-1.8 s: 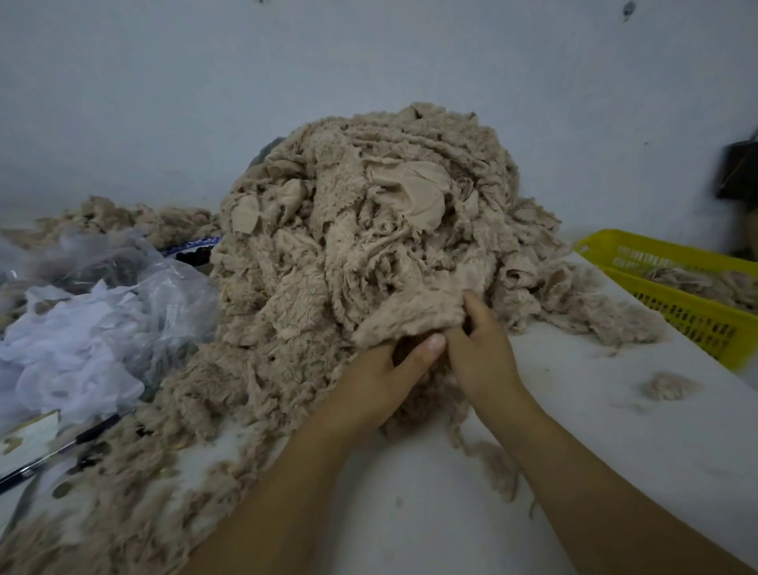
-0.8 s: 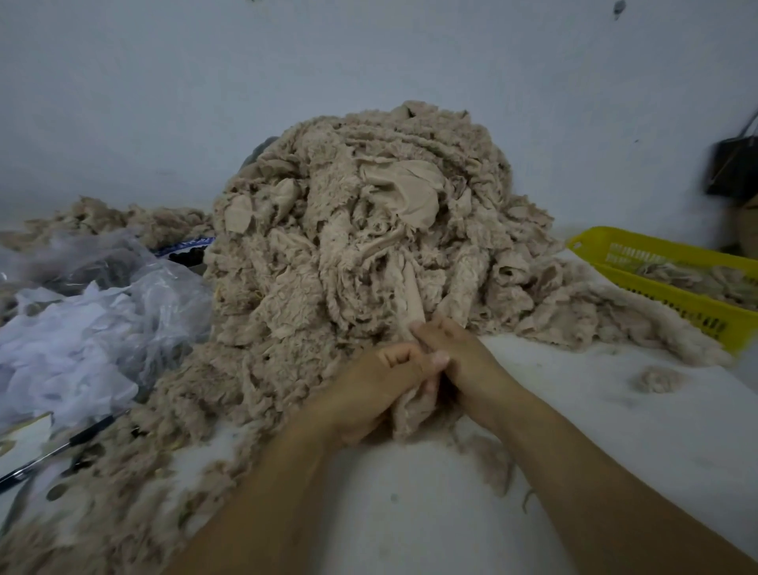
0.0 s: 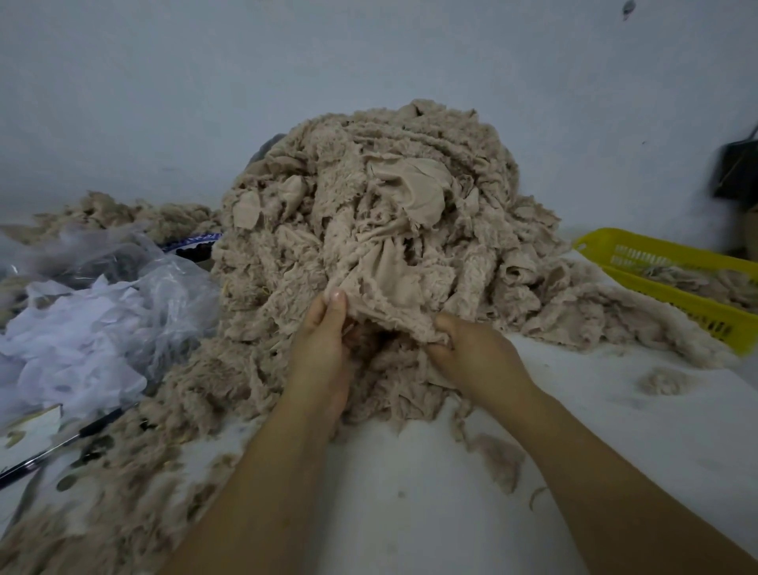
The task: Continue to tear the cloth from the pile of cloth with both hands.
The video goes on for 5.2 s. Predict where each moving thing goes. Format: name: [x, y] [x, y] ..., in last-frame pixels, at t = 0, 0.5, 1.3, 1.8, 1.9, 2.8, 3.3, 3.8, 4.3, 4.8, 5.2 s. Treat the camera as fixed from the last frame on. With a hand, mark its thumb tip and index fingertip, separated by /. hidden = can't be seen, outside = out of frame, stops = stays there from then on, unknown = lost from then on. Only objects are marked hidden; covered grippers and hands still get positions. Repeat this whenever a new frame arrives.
beige furry cloth strip: [393, 311] [381, 350] [381, 349] [412, 372] [420, 374] [406, 349] [418, 337] [428, 326] [417, 335] [429, 332] [420, 355]
left hand: [344, 292]/[360, 288] [364, 293]/[391, 299] [290, 297]/[315, 291] [437, 346]/[446, 356] [443, 353]/[450, 367] [388, 315]/[393, 299] [404, 308]/[404, 338] [330, 283]/[351, 299] [426, 323]/[424, 311] [379, 302]/[395, 309] [400, 319]/[409, 331]
right hand: [422, 335]/[427, 334] [375, 375]/[412, 390] [493, 287]/[483, 304] [411, 319]/[386, 341] [428, 316]/[408, 320] [430, 303]/[429, 306] [440, 295]/[435, 316] [512, 280]/[490, 297] [431, 303]/[411, 313] [454, 293]/[448, 303] [463, 306]/[450, 311]

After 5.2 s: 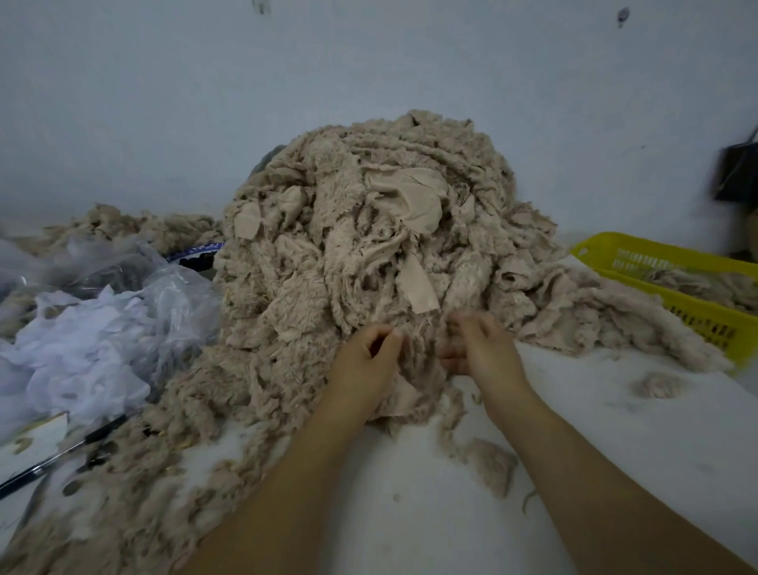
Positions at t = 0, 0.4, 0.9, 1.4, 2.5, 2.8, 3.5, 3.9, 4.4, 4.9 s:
beige furry cloth strip: [417, 362] [422, 351] [426, 359] [411, 360] [411, 346] [410, 358] [410, 354] [399, 363] [409, 364] [420, 343]
left hand: [397, 327]/[405, 338] [406, 292]/[402, 317] [419, 328]/[442, 356] [412, 324]/[418, 336] [305, 308]/[338, 313] [407, 315]/[427, 338] [320, 298]/[334, 327] [397, 316]/[408, 327] [410, 321]/[418, 339] [386, 307]/[402, 327]
right hand: [459, 313]/[447, 317] [447, 319]/[432, 327] [425, 310]/[425, 349] [431, 302]/[394, 336] [467, 300]/[461, 333] [414, 323]/[411, 352] [467, 305]/[447, 313] [399, 337]/[397, 368] [411, 309]/[395, 314] [484, 302]/[463, 313]

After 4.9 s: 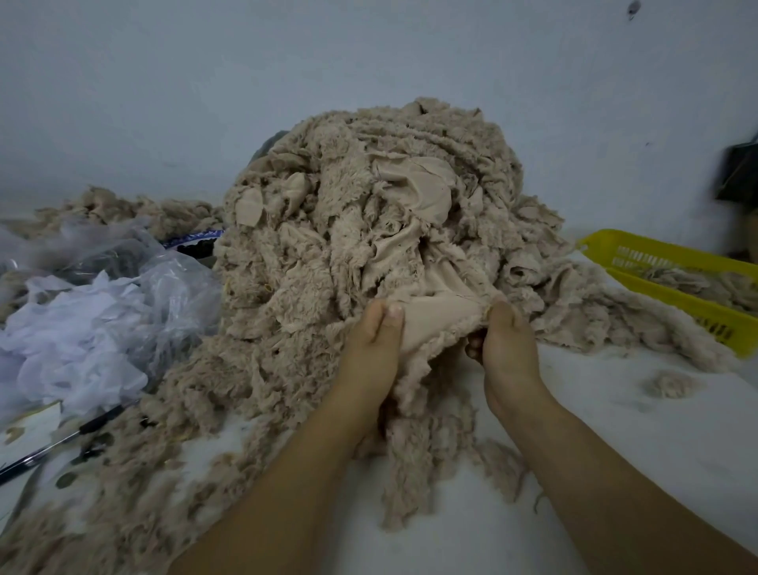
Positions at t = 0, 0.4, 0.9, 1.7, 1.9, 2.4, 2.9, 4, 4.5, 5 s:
beige furry cloth strip: [429, 338] [436, 358] [408, 371] [432, 365] [450, 358] [404, 364] [460, 333] [415, 330] [430, 334] [448, 325]
left hand: [395, 300]/[411, 321] [419, 308]/[438, 323] [420, 315]/[432, 319] [462, 362]/[470, 344] [475, 375]/[486, 370] [384, 291]/[410, 315] [278, 281]/[315, 308] [408, 302]/[410, 314] [398, 307]/[415, 319] [438, 322]/[436, 334]
right hand: [495, 297]/[473, 308] [476, 301]/[465, 313] [428, 317]/[424, 343] [427, 303]/[405, 330] [473, 302]/[443, 309] [405, 325]/[395, 337] [528, 285]/[508, 275] [399, 335]/[395, 335] [455, 310]/[441, 334] [470, 308]/[449, 306]

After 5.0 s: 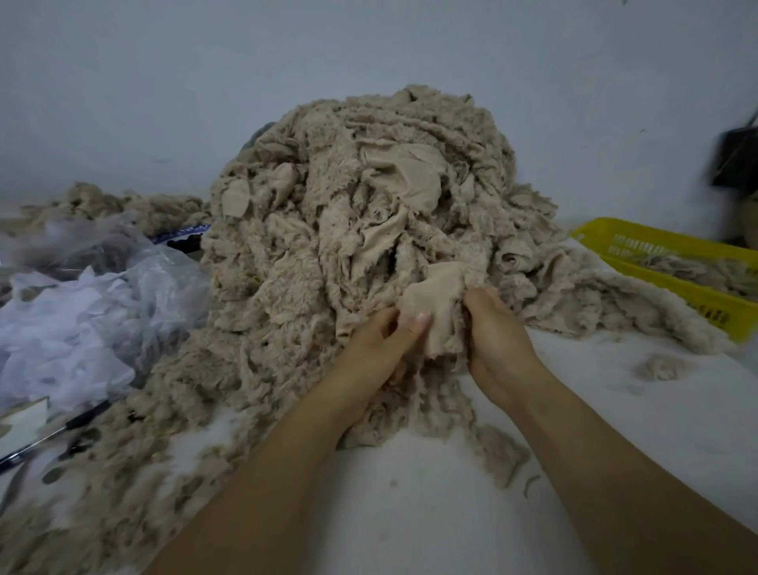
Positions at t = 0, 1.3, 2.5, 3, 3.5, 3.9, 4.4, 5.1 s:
beige furry cloth strip: [436, 311] [459, 289] [527, 251] [605, 284] stops
beige furry cloth strip: hidden hidden hidden [416, 306] [397, 330] [381, 319] [394, 325] [368, 332]
left hand: [426, 308]/[425, 321] [428, 312]/[424, 264] [384, 308]/[384, 279] [427, 325]/[425, 342] [386, 288]/[410, 295] [322, 282]/[332, 282] [395, 282]/[410, 307] [296, 271]/[300, 288]
right hand: [461, 295]/[440, 293] [435, 294]/[424, 304] [542, 257]/[523, 251] [418, 293]/[398, 315] [381, 322]/[406, 364] [414, 329]/[435, 354] [393, 319]/[416, 351] [466, 281]/[484, 319]

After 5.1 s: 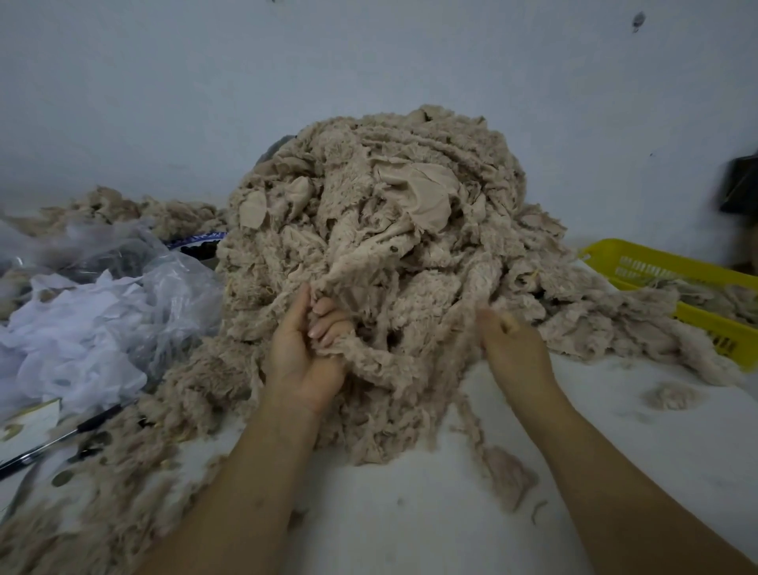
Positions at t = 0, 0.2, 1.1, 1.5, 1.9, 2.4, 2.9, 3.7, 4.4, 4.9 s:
beige furry cloth strip: [379, 350] [373, 351] [428, 373] [422, 372] [422, 349] [387, 371] [426, 373] [373, 348] [481, 290] [556, 339]
left hand: [311, 286]/[314, 303] [323, 285]/[333, 297] [435, 350]/[431, 365] [470, 406]/[460, 416] [442, 343]/[451, 389] [389, 318]/[404, 321] [438, 335]/[452, 353] [341, 302]/[345, 295] [387, 301]/[392, 290] [442, 357]/[445, 366]
right hand: [477, 302]/[495, 341] [376, 358]/[385, 323] [462, 295]/[460, 336] [442, 332]/[453, 350] [466, 306]/[452, 334] [394, 347]/[387, 388] [447, 308]/[431, 316] [392, 364]/[386, 362] [524, 276]/[506, 280] [427, 311]/[405, 328]

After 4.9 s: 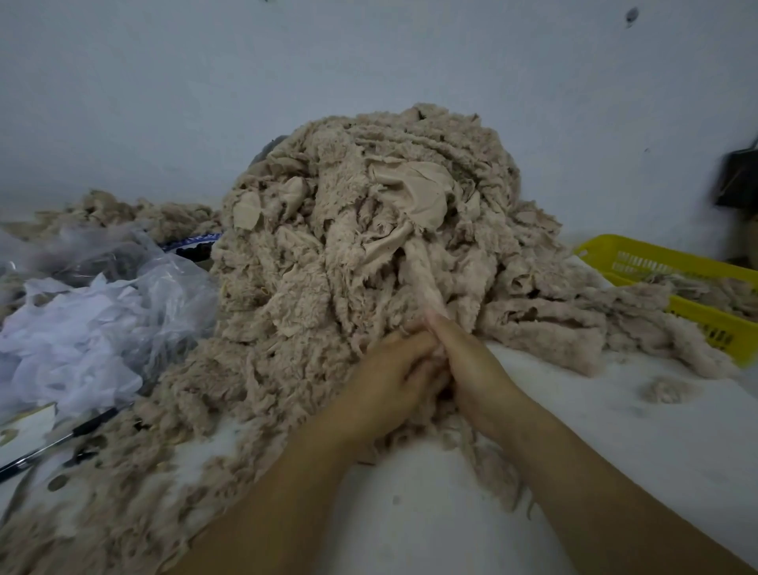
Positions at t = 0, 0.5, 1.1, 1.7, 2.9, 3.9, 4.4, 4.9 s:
beige furry cloth strip: [426, 302] [399, 331] [417, 358] [414, 365] [413, 355] [418, 361] [379, 338] [390, 337]
left hand: [437, 356]/[440, 365] [400, 316]/[413, 315] [423, 325]/[440, 333] [415, 324]/[441, 349] [427, 336]/[436, 328] [423, 335]/[446, 337] [328, 294]/[367, 287] [377, 323]/[400, 308]
right hand: [422, 310]/[400, 327] [371, 368]/[405, 399] [411, 321]/[395, 329] [423, 310]/[395, 324] [414, 320]/[400, 323] [463, 322]/[462, 325] [448, 307]/[456, 337] [367, 359]/[378, 350]

